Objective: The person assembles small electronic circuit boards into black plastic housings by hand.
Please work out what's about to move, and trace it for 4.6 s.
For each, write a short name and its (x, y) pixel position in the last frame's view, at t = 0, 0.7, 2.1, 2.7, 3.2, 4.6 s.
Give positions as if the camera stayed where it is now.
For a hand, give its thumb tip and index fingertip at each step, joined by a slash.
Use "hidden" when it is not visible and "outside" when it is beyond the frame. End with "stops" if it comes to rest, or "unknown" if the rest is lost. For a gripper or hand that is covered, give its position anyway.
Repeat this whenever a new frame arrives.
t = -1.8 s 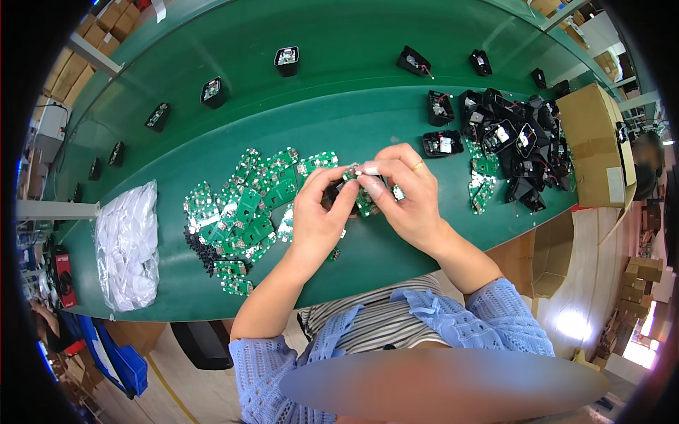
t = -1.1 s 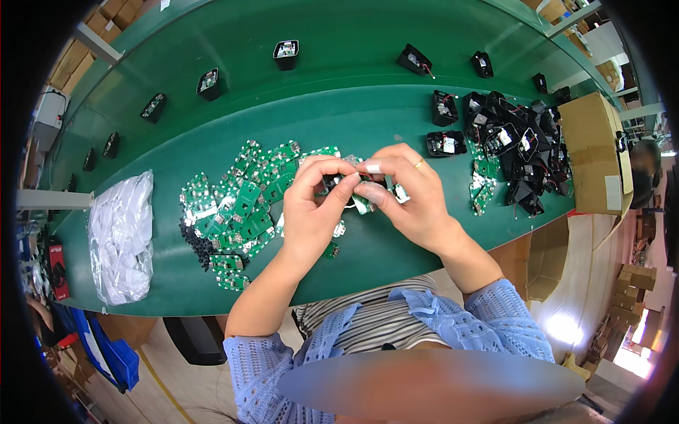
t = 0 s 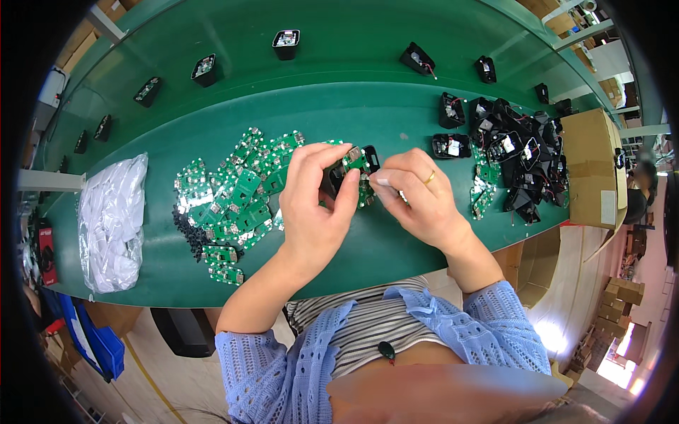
black plastic housing: (348, 173) (348, 175) (356, 163) (333, 163) (353, 171) (353, 68)
green circuit board: (358, 173) (359, 175) (361, 170) (346, 180) (361, 165) (353, 70)
left hand: (348, 172)/(348, 148) (350, 175)/(351, 151) (352, 169)/(354, 147) (342, 164)/(341, 135) (331, 154)/(347, 133) (350, 62)/(344, 52)
right hand: (379, 187)/(383, 175) (382, 194)/(377, 178) (380, 169)/(392, 142) (361, 192)/(354, 177) (376, 167)/(373, 157) (364, 87)/(373, 64)

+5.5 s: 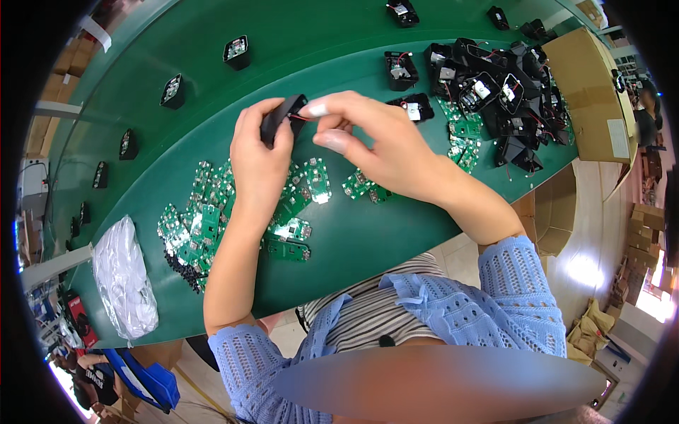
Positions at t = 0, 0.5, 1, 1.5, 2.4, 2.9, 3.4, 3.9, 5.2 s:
black plastic housing: (282, 119) (293, 171) (287, 176) (287, 176) (282, 176) (290, 181) (279, 194) (263, 191) (264, 188)
green circuit board: (375, 167) (374, 166) (331, 166) (327, 164) (312, 173) (309, 174) (304, 180) (282, 180) (290, 179)
left hand: (287, 119)/(283, 103) (287, 156)/(297, 151) (289, 160)/(297, 151) (289, 160)/(296, 152) (288, 158)/(296, 151) (301, 167)/(303, 147) (302, 172)/(291, 143) (291, 169)/(289, 156) (292, 169)/(295, 163)
right hand: (326, 141)/(318, 112) (392, 159)/(389, 148) (354, 159)/(347, 163) (351, 155)/(344, 159) (341, 161)/(336, 161) (332, 167)/(331, 144) (322, 159)/(319, 151) (303, 168)/(310, 157) (316, 169)/(313, 161)

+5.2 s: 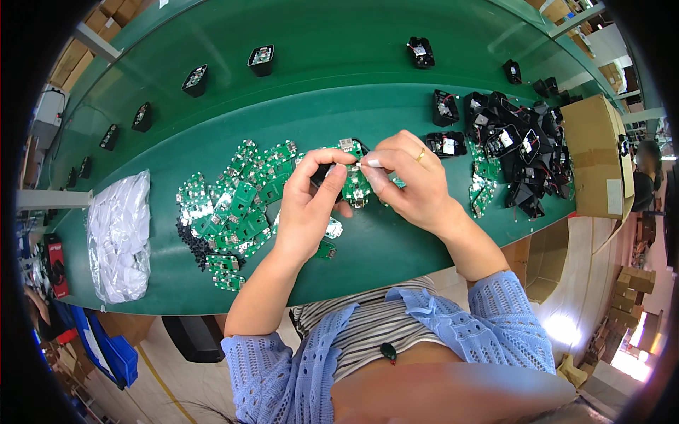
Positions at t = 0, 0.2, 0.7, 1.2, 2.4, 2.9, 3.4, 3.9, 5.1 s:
black plastic housing: (329, 173) (331, 168) (332, 170) (334, 173) (343, 167) (323, 158) (340, 160) (325, 148) (281, 52)
black plastic housing: (420, 53) (420, 53) (420, 53) (420, 53) (420, 53) (420, 53) (420, 53) (420, 53) (368, 96)
green circuit board: (353, 172) (349, 169) (349, 170) (351, 172) (348, 154) (330, 178) (343, 162) (326, 149) (281, 48)
left hand: (346, 166)/(349, 162) (340, 168)/(330, 135) (340, 171)/(334, 139) (342, 173)/(336, 141) (341, 163)/(331, 137) (320, 166)/(320, 142) (321, 162)/(329, 135) (320, 155)/(315, 131) (347, 53)/(340, 70)
right hand: (368, 172)/(371, 163) (370, 177)/(371, 166) (368, 179)/(365, 167) (371, 191)/(364, 175) (359, 156)/(368, 122) (341, 191)/(338, 176) (350, 163)/(354, 157) (337, 163)/(337, 136) (370, 93)/(372, 89)

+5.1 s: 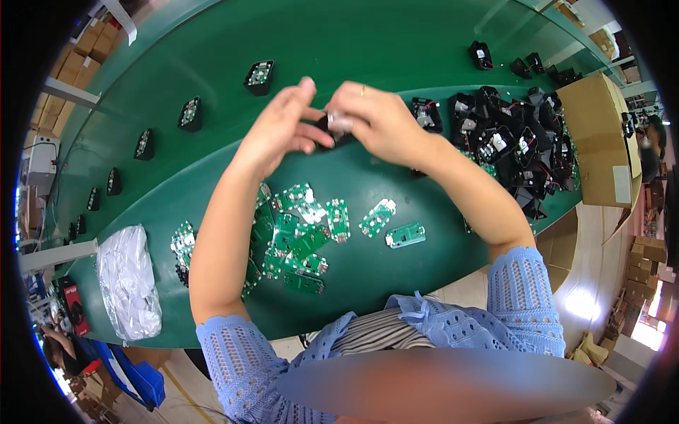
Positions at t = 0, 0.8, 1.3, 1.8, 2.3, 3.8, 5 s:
black plastic housing: (333, 128) (322, 215) (320, 221) (334, 232) (329, 257) (291, 244) (297, 247)
green circuit board: (405, 235) (407, 215) (341, 235) (343, 218) (345, 233) (317, 224) (322, 228)
left hand: (307, 79)/(308, 93) (316, 198)/(323, 191) (317, 206)/(328, 200) (333, 224)/(334, 197) (332, 223)/(343, 215) (313, 226)/(294, 199) (318, 235)/(301, 210)
right hand: (340, 118)/(342, 114) (424, 225)/(425, 208) (372, 242)/(378, 215) (366, 223)/(372, 202) (353, 231)/(349, 220) (346, 228)/(340, 223) (339, 230)/(349, 225)

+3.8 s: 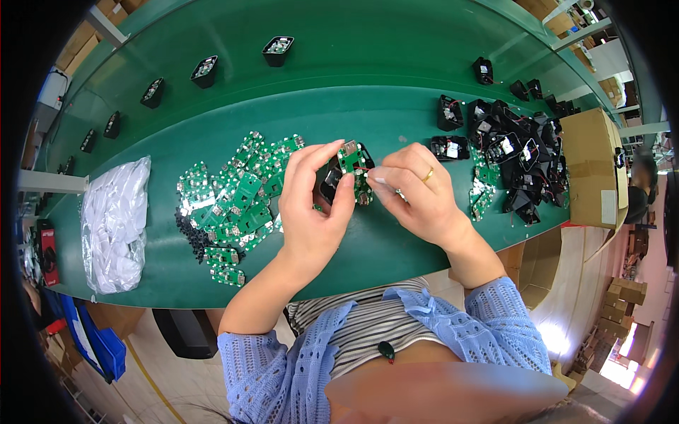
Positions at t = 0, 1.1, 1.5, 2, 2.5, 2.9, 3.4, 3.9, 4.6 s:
black plastic housing: (339, 175) (352, 173) (339, 165) (357, 162) (342, 161) (347, 167) (364, 168) (342, 156) (390, 57)
green circuit board: (356, 171) (364, 173) (359, 161) (368, 163) (359, 176) (350, 194) (367, 169) (345, 154) (393, 58)
left hand: (349, 175)/(341, 143) (357, 181)/(352, 149) (350, 167)/(341, 136) (355, 177)/(353, 139) (334, 153)/(344, 146) (358, 170)/(346, 153) (344, 168)/(353, 142) (337, 169)/(327, 138) (386, 52)/(377, 49)
right hand: (377, 185)/(379, 173) (374, 182)/(387, 177) (368, 178)/(380, 154) (366, 190)/(381, 141) (381, 185)/(387, 158) (374, 200)/(361, 190) (383, 174)/(381, 163) (358, 171)/(358, 149) (414, 69)/(427, 38)

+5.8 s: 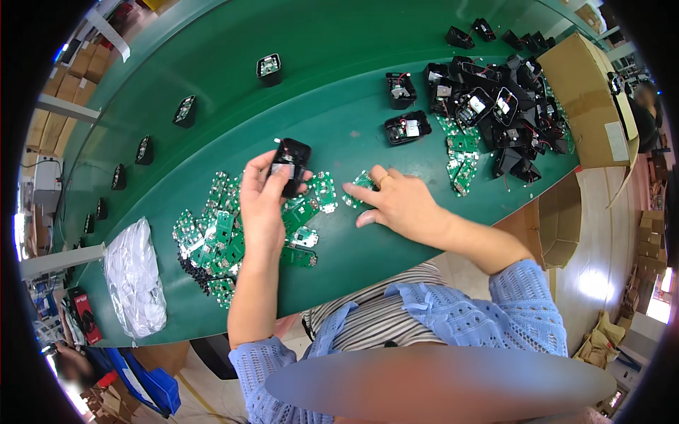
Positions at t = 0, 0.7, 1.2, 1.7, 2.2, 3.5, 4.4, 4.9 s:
black plastic housing: (287, 166) (296, 180) (292, 187) (293, 189) (302, 184) (286, 197) (283, 197) (288, 194)
green circuit board: (360, 189) (387, 183) (317, 174) (318, 173) (318, 181) (311, 184) stops
left hand: (286, 163)/(282, 152) (295, 168)/(294, 163) (303, 172)/(294, 165) (305, 176)/(295, 165) (312, 178)/(298, 168) (308, 189)/(298, 173) (299, 191)/(279, 165) (301, 192)/(286, 168)
right hand: (365, 220)/(361, 190) (392, 191)/(400, 174) (341, 187)/(342, 161) (337, 183)/(338, 161) (333, 192)/(338, 161) (322, 184)/(326, 175) (323, 187)/(323, 180) (324, 181)/(337, 171)

